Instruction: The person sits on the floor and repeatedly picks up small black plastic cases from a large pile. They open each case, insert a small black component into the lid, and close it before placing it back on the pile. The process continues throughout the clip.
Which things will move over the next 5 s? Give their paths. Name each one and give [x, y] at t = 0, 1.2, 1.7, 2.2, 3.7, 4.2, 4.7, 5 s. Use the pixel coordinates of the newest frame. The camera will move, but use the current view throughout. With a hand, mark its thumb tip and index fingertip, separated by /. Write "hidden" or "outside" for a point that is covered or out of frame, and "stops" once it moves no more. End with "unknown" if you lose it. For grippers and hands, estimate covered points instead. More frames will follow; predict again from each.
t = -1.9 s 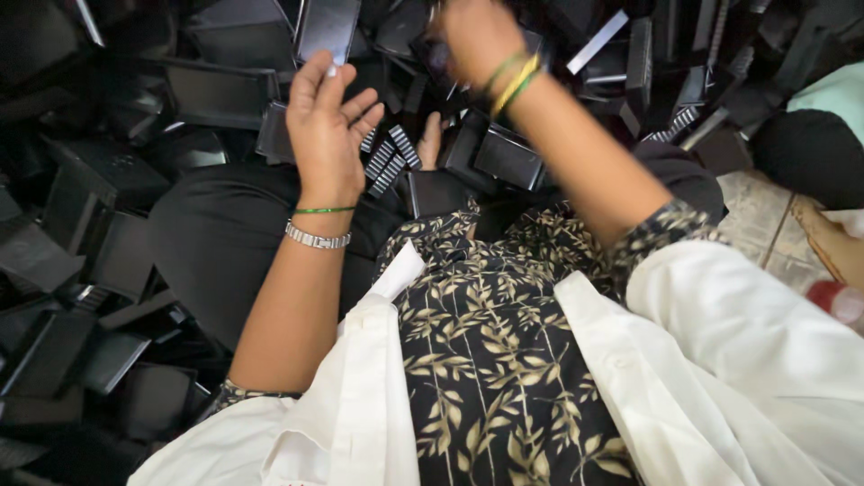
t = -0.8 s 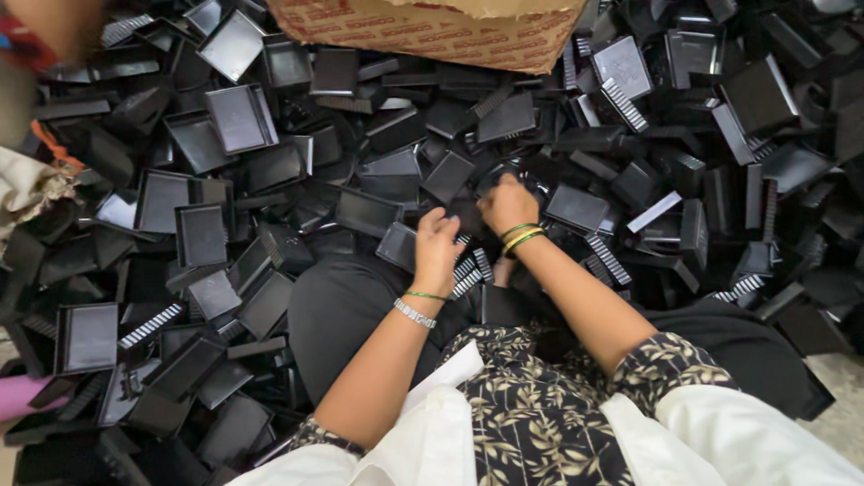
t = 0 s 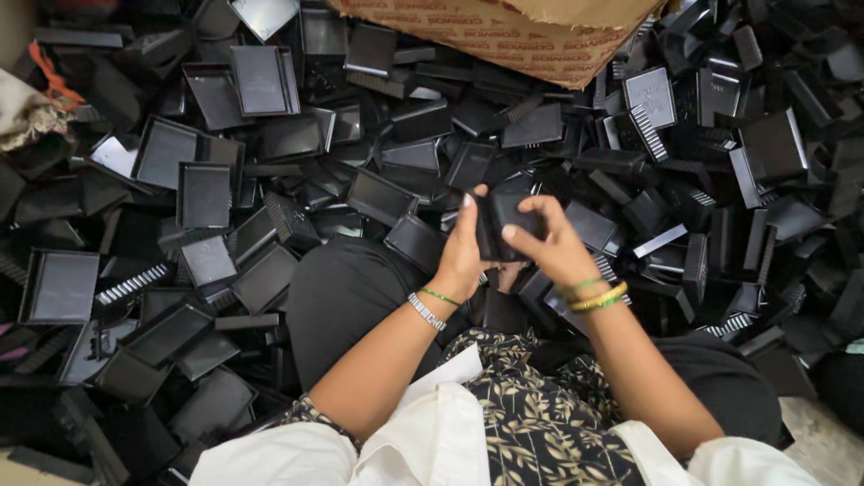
black plastic case half: [486, 227] [569, 88] hidden hidden hidden hidden hidden hidden
black ribbed case lid: [517, 220] [581, 84] hidden hidden hidden hidden hidden hidden
black ribbed plastic case: hidden hidden hidden [585, 211] [510, 230] hidden hidden hidden
left hand: [465, 201]/[486, 192] [465, 200]/[468, 180] [457, 206]/[456, 197] [480, 216]/[477, 206] [515, 241]/[503, 200] [463, 200]/[445, 171] [460, 201]/[454, 190] [465, 196]/[468, 192]
right hand: [510, 235]/[520, 211] [604, 147]/[610, 89] [600, 234]/[599, 222] [563, 227]/[584, 199] [518, 259]/[522, 220] [562, 209]/[573, 162] unknown

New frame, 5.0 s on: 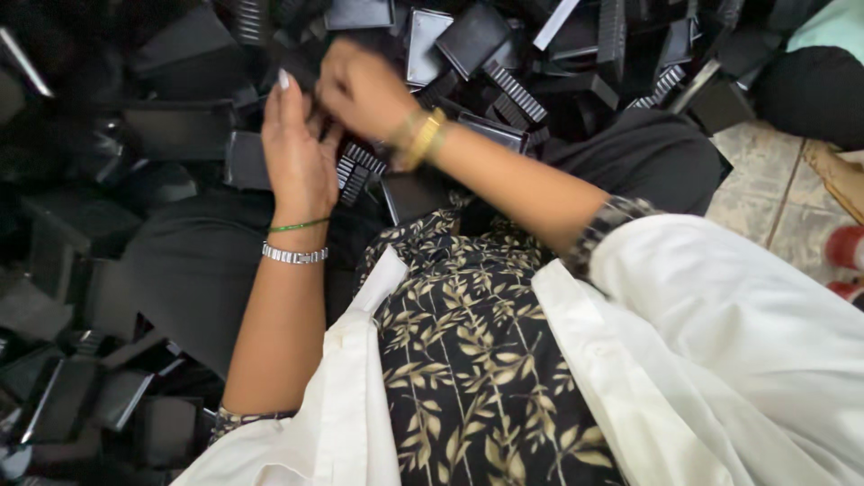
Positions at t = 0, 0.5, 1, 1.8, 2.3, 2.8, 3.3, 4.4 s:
black plastic case half: [302, 70] [318, 109] [373, 121] [363, 104] hidden hidden hidden hidden
black ribbed case lid: hidden [505, 67] [421, 118] [371, 84] hidden hidden hidden hidden
black ribbed plastic case: hidden hidden hidden hidden hidden [394, 112] [370, 117] [390, 103]
left hand: [284, 83]/[295, 67] [254, 80]/[292, 61] [353, 107]/[361, 66] [328, 94]/[332, 56] [288, 88]/[290, 71] [295, 96]/[286, 78] [358, 103]/[362, 107] [382, 123]/[350, 58]
right hand: [323, 82]/[334, 76] [488, 89]/[507, 75] [430, 75]/[423, 62] [381, 127]/[373, 58] outside [407, 120]/[406, 96] [386, 164]/[380, 58] [416, 131]/[407, 48]

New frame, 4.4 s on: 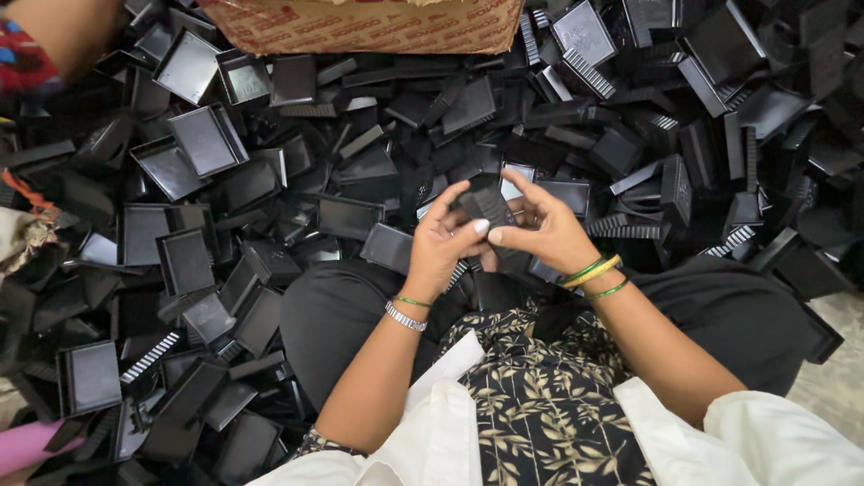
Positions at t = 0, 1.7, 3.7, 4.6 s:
left hand: [477, 222]/[463, 179] [442, 195]/[447, 188] [389, 190]/[390, 181] [453, 183]/[470, 184]
right hand: [502, 232]/[505, 177] [531, 134]/[529, 115] [475, 178]/[493, 160] [492, 226]/[495, 225]

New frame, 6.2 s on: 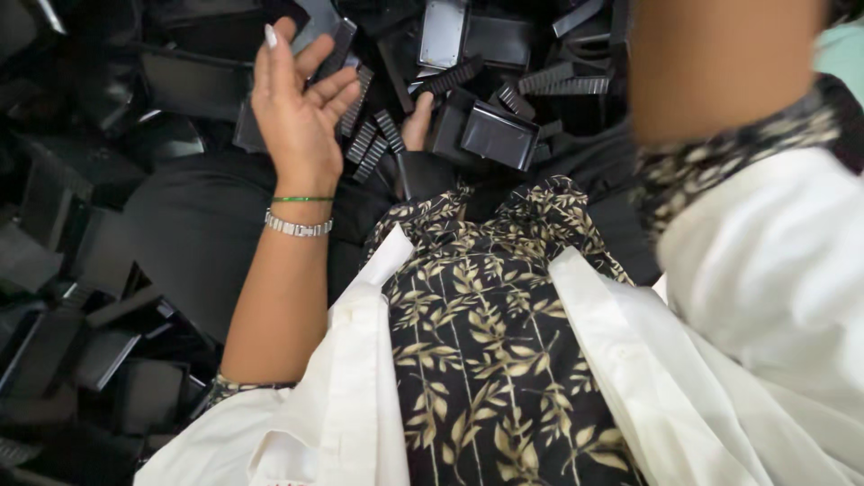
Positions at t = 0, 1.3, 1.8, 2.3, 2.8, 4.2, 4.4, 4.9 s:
black plastic case half: hidden [367, 81] [350, 68] [363, 80] hidden hidden hidden hidden
black ribbed case lid: hidden [408, 80] [409, 44] [381, 67] hidden hidden hidden hidden
black plastic case half: hidden hidden hidden hidden hidden [364, 56] [366, 74] [328, 40]
black plastic case half: hidden hidden hidden hidden hidden [404, 66] [401, 65] [362, 39]
left hand: [269, 41]/[292, 22] [323, 43]/[353, 19] [340, 52]/[327, 12] [352, 56]/[339, 17] [308, 43]/[328, 33] [342, 42]/[343, 11] [357, 50]/[365, 44] [352, 28]/[324, 25]
right hand: [418, 39]/[421, 2] [404, 31]/outside [419, 75]/[405, 39] [389, 106]/[378, 38] outside [399, 52]/outside [382, 134]/[390, 22] [389, 94]/outside

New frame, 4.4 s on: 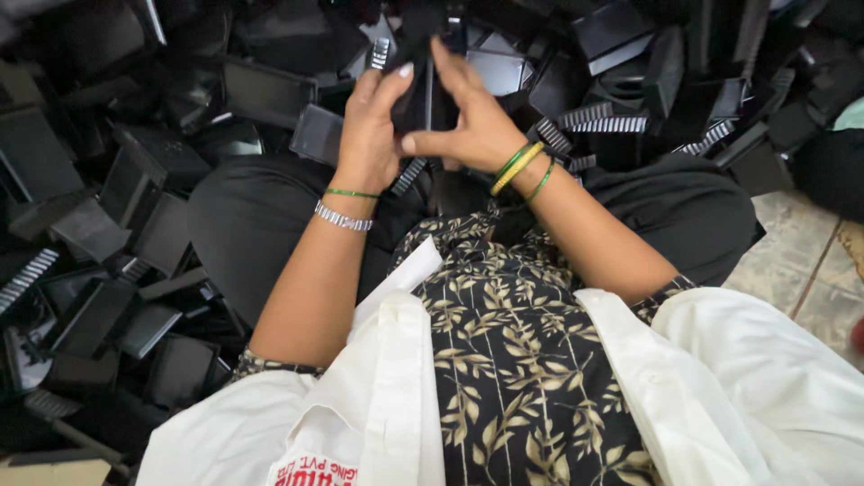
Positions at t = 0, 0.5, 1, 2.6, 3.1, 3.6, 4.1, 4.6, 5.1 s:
black plastic case half: [409, 94] [377, 61] [382, 78] hidden hidden hidden hidden hidden hidden
black plastic case half: [443, 88] [408, 62] outside hidden hidden hidden hidden hidden hidden
black plastic case half: hidden hidden hidden hidden hidden [408, 87] [414, 72] [434, 80] hidden
black ribbed case lid: hidden hidden hidden hidden hidden outside [467, 84] [453, 65] hidden
left hand: [402, 71]/[411, 67] [401, 52]/[375, 48] [332, 50]/[354, 46] [326, 63]/[341, 51] [379, 72]/[382, 61] [378, 72]/[381, 53] [409, 60]/[403, 28] [446, 88]/[418, 37] [358, 48]/[376, 30]
right hand: [418, 150]/[437, 48] [428, 114]/[396, 13] outside unknown

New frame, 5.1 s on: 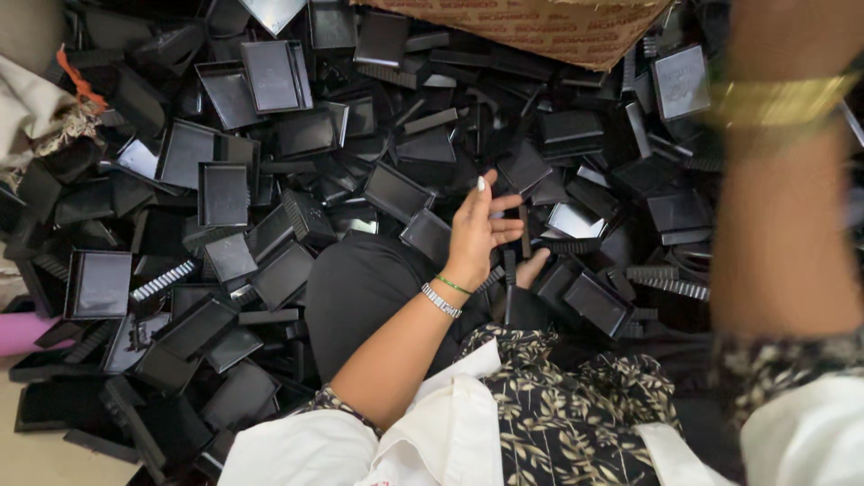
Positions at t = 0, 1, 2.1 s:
black plastic case half: hidden [577, 171] [511, 212]
left hand: [480, 183]/[493, 172] [515, 210]/[519, 206] [477, 189]/[503, 171]
right hand: [685, 30]/outside [601, 202]/[595, 189] [633, 173]/[674, 136]

